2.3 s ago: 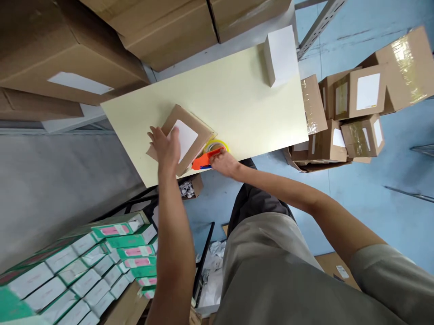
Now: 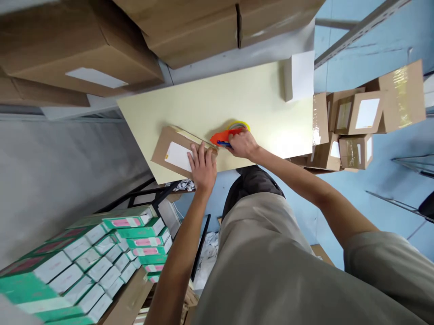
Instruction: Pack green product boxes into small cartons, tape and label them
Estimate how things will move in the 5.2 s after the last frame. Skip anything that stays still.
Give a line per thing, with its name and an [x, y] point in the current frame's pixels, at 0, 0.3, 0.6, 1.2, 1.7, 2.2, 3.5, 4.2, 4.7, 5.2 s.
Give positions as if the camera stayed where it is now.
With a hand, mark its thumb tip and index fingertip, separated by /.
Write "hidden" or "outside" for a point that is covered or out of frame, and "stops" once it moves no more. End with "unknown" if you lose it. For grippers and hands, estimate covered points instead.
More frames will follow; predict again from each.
small brown carton: [182, 153] [183, 153] [181, 157] [185, 158] [185, 158] [184, 153] [188, 156] [221, 140] [231, 129] [238, 130]
orange and blue tape dispenser: [229, 136] [220, 115] [200, 111] outside outside stops
left hand: [216, 161]/[213, 149] [216, 161]/[213, 149] [206, 154]/[203, 144] unknown
right hand: [225, 144]/[232, 139] [212, 125]/[223, 120] [195, 122]/[209, 116] unknown

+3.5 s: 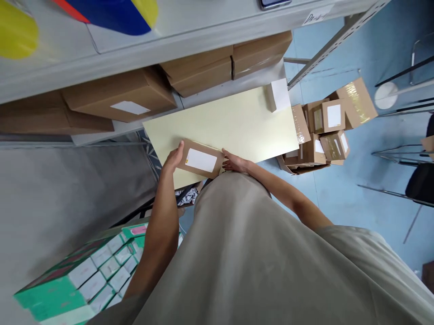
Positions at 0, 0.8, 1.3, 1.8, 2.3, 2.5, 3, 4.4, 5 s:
small brown carton: [201, 159] [228, 142] [234, 132] [239, 133] [238, 127] stops
left hand: [185, 139]/[186, 151] [222, 163]/[215, 147] [225, 142]/[219, 143] [227, 139]/[224, 147] [229, 149]/[222, 141] [225, 151]/[219, 139] [254, 113]/[252, 115] [275, 106]/[272, 91] [281, 104]/[273, 89]

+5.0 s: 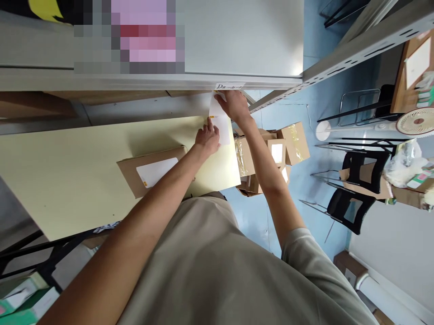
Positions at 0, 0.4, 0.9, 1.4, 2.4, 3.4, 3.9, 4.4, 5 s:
white label with yellow mark: [218, 105] [229, 100] [227, 131] [206, 177] [175, 204] [170, 219] [197, 209] [174, 226] [164, 211]
left hand: [222, 146]/[215, 126] [227, 150]/[216, 127] [213, 136]/[213, 131] [174, 208]/[183, 187] [154, 240]/[153, 212] [166, 226]/[162, 208] unknown
right hand: [216, 95]/[215, 93] [240, 82]/[240, 94] [241, 126]/[231, 132] [224, 172]/[221, 177] [189, 195]/[192, 187] [172, 224]/[178, 220] [205, 204]/[211, 204] [187, 219]/[194, 213] [162, 236]/[166, 224]

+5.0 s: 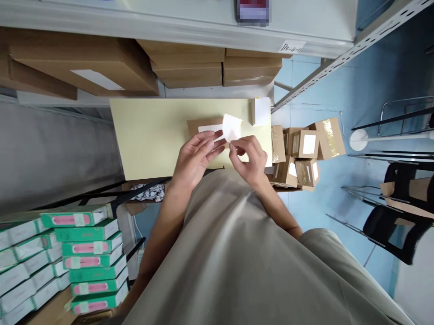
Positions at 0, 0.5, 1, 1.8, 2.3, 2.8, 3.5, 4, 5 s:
white label with yellow mark: [231, 127] [212, 146] [216, 152] [216, 143] [215, 134] stops
left hand: [214, 141]/[213, 135] [205, 148]/[200, 145] [208, 157]/[203, 150] [202, 145]/[198, 149] [201, 137]/[201, 138] [200, 137]/[200, 138] [199, 137]/[200, 138] [200, 137]/[200, 138] [197, 133]/[195, 135]
right hand: [228, 145]/[227, 145] [220, 156]/[220, 153] [231, 151]/[234, 154] [229, 140]/[233, 146] [227, 131]/[230, 136] [227, 131]/[229, 136] [228, 132]/[230, 136] [227, 131]/[229, 135] [196, 150]/[196, 132]

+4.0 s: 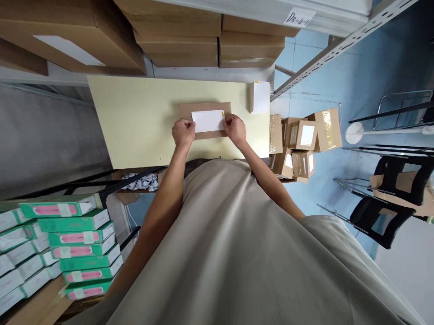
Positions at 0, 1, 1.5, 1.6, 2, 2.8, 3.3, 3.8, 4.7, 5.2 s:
right hand: [223, 118]/[225, 123] [189, 138]/[189, 117] [194, 147]/[191, 126] [205, 142]/[205, 123] [214, 132]/[219, 115] [222, 150]/[217, 142] [219, 151]/[216, 141] [215, 153]/[215, 143] [216, 152]/[215, 140] [220, 147]/[217, 141]

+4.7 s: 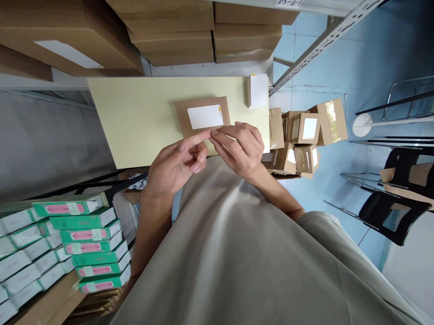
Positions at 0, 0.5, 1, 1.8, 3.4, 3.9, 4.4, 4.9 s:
small brown carton: [203, 116] [203, 116] [203, 116] [203, 116] [201, 124] [235, 150] [295, 158] [315, 166]
white label with yellow mark: [205, 116] [205, 116] [205, 116] [205, 116] [206, 124] [240, 143] [299, 152] [317, 165]
left hand: [187, 137]/[210, 133] [191, 138]/[209, 131] [190, 124]/[205, 125] [202, 142]/[201, 147] [174, 133]/[175, 135] [207, 138]/[205, 139] [281, 136]/[276, 136] [318, 151]/[318, 151]
right hand: [207, 146]/[206, 134] [211, 141]/[209, 135] [221, 135]/[216, 137] [205, 145]/[200, 148] [221, 136]/[225, 144] [249, 163]/[247, 164] [301, 172]/[297, 169] [304, 175]/[302, 176]

